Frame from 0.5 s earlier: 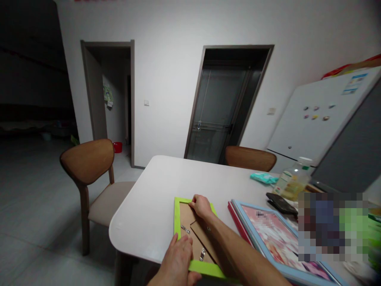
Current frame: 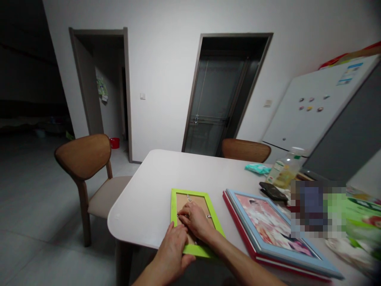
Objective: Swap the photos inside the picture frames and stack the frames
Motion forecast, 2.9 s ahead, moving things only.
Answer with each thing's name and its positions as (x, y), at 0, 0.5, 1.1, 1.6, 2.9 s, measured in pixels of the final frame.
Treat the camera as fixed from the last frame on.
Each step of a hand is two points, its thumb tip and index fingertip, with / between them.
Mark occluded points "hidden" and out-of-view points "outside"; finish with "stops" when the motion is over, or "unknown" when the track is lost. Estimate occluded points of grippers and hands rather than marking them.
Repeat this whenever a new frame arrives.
lime green picture frame: (194, 222) (195, 222) (196, 223) (194, 222) (274, 220)
left hand: (190, 262)/(192, 236) (192, 262)/(192, 245) (192, 260)/(192, 248) (195, 260)/(200, 234) (266, 252)/(259, 225)
right hand: (180, 215)/(178, 217) (180, 218)/(177, 220) (204, 245)/(195, 246) (210, 235)/(203, 222) (308, 234)/(295, 225)

